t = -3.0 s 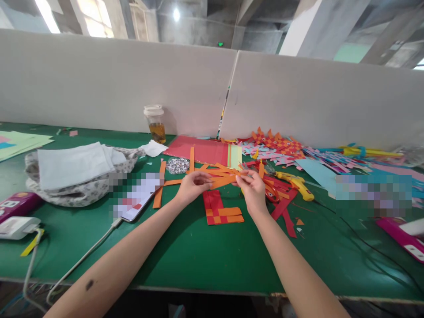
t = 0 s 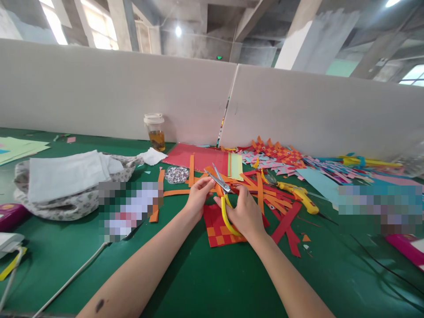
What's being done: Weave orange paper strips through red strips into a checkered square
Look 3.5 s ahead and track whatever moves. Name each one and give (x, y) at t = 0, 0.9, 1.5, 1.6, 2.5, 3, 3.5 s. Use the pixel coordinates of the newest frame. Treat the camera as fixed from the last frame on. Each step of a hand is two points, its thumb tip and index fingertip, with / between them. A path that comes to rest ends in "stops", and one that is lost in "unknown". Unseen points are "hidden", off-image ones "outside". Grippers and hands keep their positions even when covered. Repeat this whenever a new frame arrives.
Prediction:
orange paper strip: (215, 180) (214, 182) (214, 183) (215, 183) (213, 182) (215, 179) (205, 180)
left hand: (216, 181)/(214, 181) (214, 182)/(215, 183) (213, 182)/(215, 183) (213, 182)/(215, 183) (213, 180)/(214, 181) (212, 178)/(215, 177) (208, 174)/(209, 170)

